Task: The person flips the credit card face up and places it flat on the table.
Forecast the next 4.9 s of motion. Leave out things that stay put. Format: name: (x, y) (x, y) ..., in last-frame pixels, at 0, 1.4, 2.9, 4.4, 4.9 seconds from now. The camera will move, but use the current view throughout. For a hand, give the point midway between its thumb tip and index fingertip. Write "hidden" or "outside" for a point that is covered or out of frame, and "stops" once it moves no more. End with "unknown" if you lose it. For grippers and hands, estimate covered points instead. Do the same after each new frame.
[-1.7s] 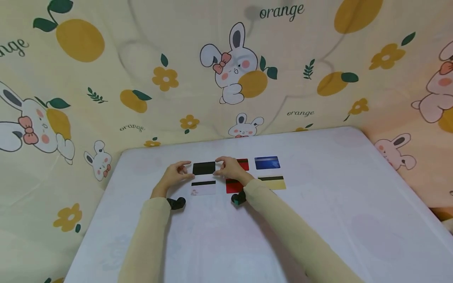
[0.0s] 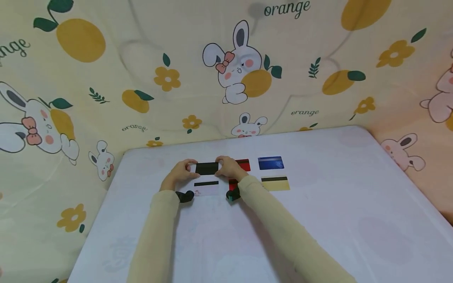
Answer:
black VIP card: (207, 168) (206, 165) (206, 162) stops
left hand: (203, 169) (203, 167) (211, 163) (212, 160) (212, 160)
right hand: (219, 169) (220, 164) stops

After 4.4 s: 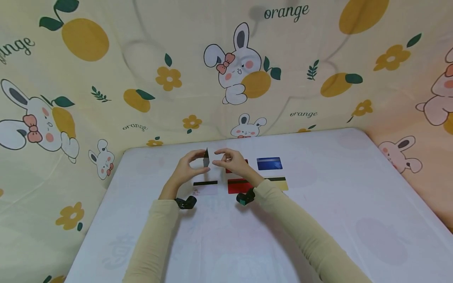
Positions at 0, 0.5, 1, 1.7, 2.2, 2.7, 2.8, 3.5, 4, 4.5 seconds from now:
left hand: (212, 160) (211, 159) (212, 160) (212, 160) (209, 160) (205, 164) (205, 164) (201, 166) stops
right hand: (218, 157) (220, 160) (220, 164) (222, 166) (224, 164) (226, 162) (226, 162) (223, 164) stops

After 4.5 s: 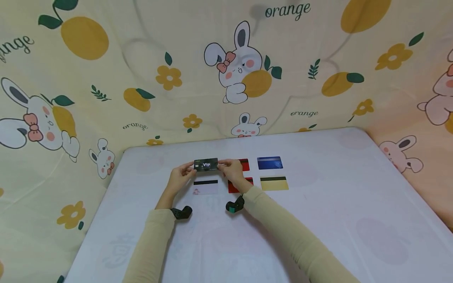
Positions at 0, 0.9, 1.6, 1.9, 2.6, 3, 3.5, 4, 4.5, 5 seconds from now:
left hand: (199, 166) (199, 170) (198, 171) (198, 170) (200, 169) (209, 169) (221, 171) (227, 170) (232, 169) (231, 170)
right hand: (222, 163) (221, 168) (220, 169) (220, 170) (223, 168) (231, 168) (243, 166) (254, 164) stops

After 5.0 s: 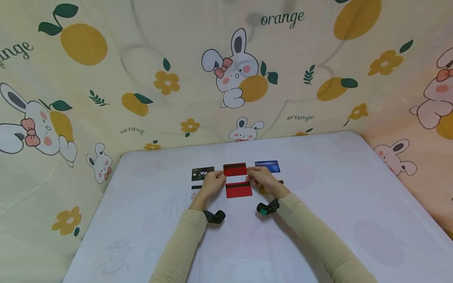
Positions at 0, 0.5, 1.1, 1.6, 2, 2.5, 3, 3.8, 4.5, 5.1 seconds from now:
left hand: (229, 174) (229, 175) (229, 174) (228, 173) (227, 171) (229, 168) (228, 166) (239, 167) stops

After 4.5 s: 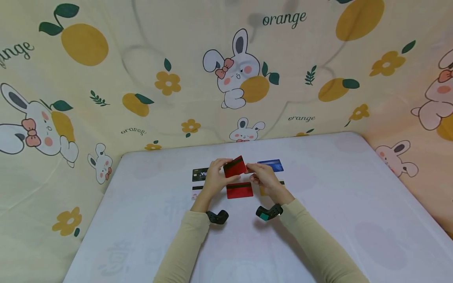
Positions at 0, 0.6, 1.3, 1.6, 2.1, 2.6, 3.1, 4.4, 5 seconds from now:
left hand: (241, 167) (241, 165) (240, 163) (241, 163) (241, 162) (238, 160) (233, 161) (230, 168) (230, 169)
right hand: (251, 166) (246, 171) (242, 174) (242, 174) (244, 171) (249, 170) (253, 167) stops

